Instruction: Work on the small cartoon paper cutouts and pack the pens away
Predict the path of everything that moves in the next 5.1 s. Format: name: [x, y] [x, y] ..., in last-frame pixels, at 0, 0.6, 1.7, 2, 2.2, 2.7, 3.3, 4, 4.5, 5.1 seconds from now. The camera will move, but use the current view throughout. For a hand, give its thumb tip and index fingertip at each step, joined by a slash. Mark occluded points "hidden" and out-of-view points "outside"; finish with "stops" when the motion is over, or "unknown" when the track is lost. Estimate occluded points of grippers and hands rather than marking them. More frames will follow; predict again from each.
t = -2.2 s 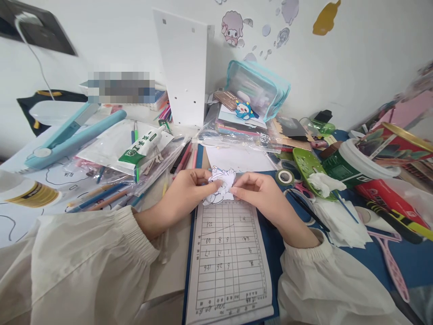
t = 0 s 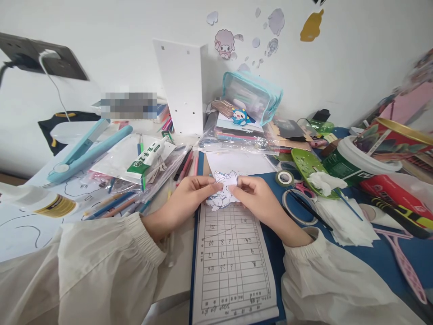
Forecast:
left hand: [227, 185]/[222, 197] [227, 184]/[223, 197] [231, 196]/[230, 193] [230, 194]/[229, 194] [231, 193]/[228, 195] [233, 191]/[226, 196] [230, 191]/[227, 190] [228, 188]/[225, 190] [229, 189]/[231, 184] [226, 188]/[222, 175]
right hand: [230, 189]/[241, 198] [229, 187]/[238, 193] [235, 186]/[233, 188] [234, 187]/[233, 188] [236, 187]/[235, 188] [234, 185]/[231, 187] [228, 187]/[239, 193] [234, 186]/[234, 191] stops

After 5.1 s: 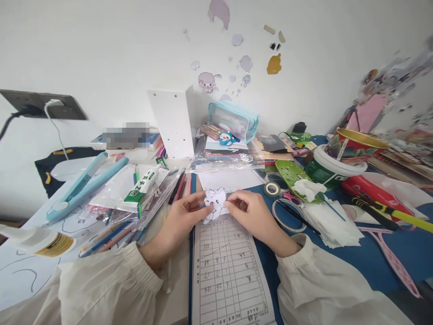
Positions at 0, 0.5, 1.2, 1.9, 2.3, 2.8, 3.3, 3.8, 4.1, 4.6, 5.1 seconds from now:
cartoon cat paper cutout: [215, 204] [218, 207] [223, 233] [220, 251] [219, 255] [218, 257] [209, 261] [210, 260] [211, 257] [205, 253] [197, 249]
white paper sheet: [230, 181] [229, 178] [225, 173] [228, 198] [231, 197] [231, 199] stops
left hand: [218, 207]/[215, 194] [219, 211]/[213, 200] [220, 231]/[221, 231] [216, 245]/[216, 242] [216, 250]/[217, 245] [217, 255]/[218, 249] [206, 263]/[207, 256] [210, 260]/[206, 259] [210, 258]/[205, 252] [210, 255]/[200, 244] [202, 249]/[203, 242]
right hand: [228, 204]/[227, 209] [264, 180]/[254, 178] [251, 184]/[247, 187] [257, 207]/[248, 203] [246, 198]/[240, 190] [252, 197]/[243, 193] [248, 227]/[238, 230] [235, 238]/[237, 237] [235, 236]/[239, 238] [238, 233]/[231, 233] [236, 232]/[231, 238]

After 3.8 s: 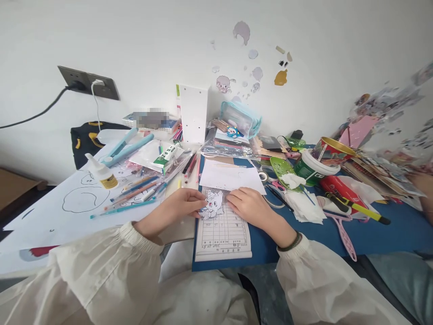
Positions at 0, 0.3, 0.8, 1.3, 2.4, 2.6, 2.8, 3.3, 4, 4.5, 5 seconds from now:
cartoon cat paper cutout: [212, 204] [213, 204] [211, 198] [209, 191] [206, 192] [207, 192] [208, 192] [213, 192] [220, 203] [220, 210] [218, 211]
left hand: [212, 205]/[208, 207] [212, 205]/[208, 204] [213, 200]/[205, 197] [209, 193]/[209, 192] [210, 194]/[207, 195] [210, 194]/[206, 196] [210, 194]/[206, 195] [216, 194]/[213, 194] [212, 201]/[211, 201] [208, 214]/[213, 213] [206, 178]/[210, 181]
right hand: [230, 201]/[231, 203] [230, 200]/[232, 204] [232, 197]/[227, 197] [231, 196]/[227, 200] [214, 199]/[208, 199] [214, 197]/[221, 186] [212, 194]/[215, 201] [218, 196]/[223, 207] [226, 204]/[233, 215] [226, 211]/[240, 219] [254, 176]/[251, 178]

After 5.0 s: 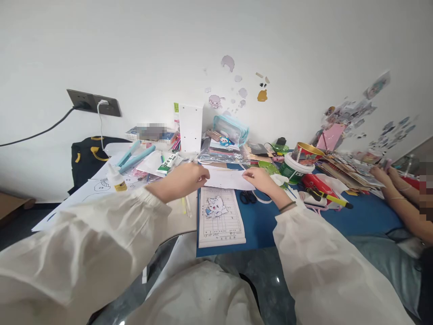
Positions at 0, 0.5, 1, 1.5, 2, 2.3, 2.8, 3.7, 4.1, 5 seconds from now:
left hand: [204, 179]/[208, 182] [221, 181]/[230, 182] stops
right hand: [245, 177]/[242, 179] [235, 179]/[234, 181] [237, 177]/[231, 175] [235, 173]/[228, 174] [233, 175]/[230, 178] [234, 176]/[232, 177] [237, 177]/[234, 177] [238, 175]/[232, 177] [239, 176]/[233, 178] [242, 176]/[237, 177]

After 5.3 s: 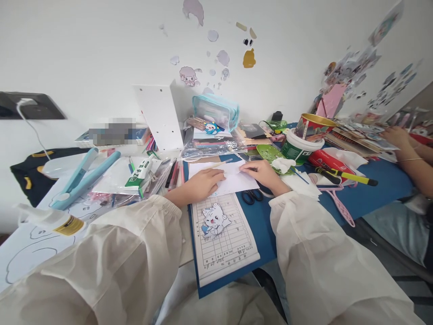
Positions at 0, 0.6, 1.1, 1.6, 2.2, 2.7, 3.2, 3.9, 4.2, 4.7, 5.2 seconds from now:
small round white paper cutout: hidden [239, 166] [240, 166] [248, 162] [231, 174] [227, 170] [229, 170] [243, 167] [248, 176] [219, 213] [217, 217]
left hand: [217, 184]/[225, 181] [217, 184]/[224, 181] [216, 184]/[224, 181] [216, 183]/[224, 180] [231, 173]/[225, 166] [228, 171]/[223, 171] [226, 168]/[226, 171] [217, 172]/[215, 173] [209, 205]/[209, 197] [216, 236]/[213, 210] [215, 239]/[212, 214]
right hand: [245, 169]/[238, 171] [247, 170]/[241, 171] [248, 167]/[244, 168] [246, 167]/[249, 159] [230, 183]/[226, 172] [234, 172]/[232, 167] [234, 168]/[234, 173] [241, 164]/[240, 169] [245, 171]/[247, 179] [217, 207]/[227, 213] [216, 210]/[225, 216]

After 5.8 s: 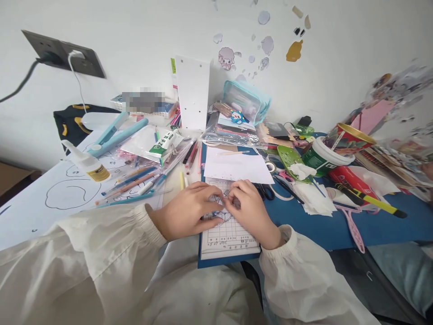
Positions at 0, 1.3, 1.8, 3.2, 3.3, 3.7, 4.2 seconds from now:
cartoon cat paper cutout: [220, 207] [220, 207] [220, 207] [222, 205] [222, 204] [223, 206] [243, 202]
small round white paper cutout: [225, 200] [228, 202] [229, 200] [226, 202] [226, 202] [226, 204] [246, 201]
left hand: [222, 218]/[222, 211] [223, 218]/[230, 212] [220, 219]/[230, 219] [222, 219]/[224, 193] [222, 220]/[225, 194] [223, 222]/[227, 188] [224, 227]/[227, 191]
right hand: [228, 198]/[232, 205] [241, 206]/[232, 204] [242, 212]/[232, 204] [233, 206]/[232, 199] [232, 204]/[232, 195] [229, 203]/[228, 199] [248, 199]/[248, 195]

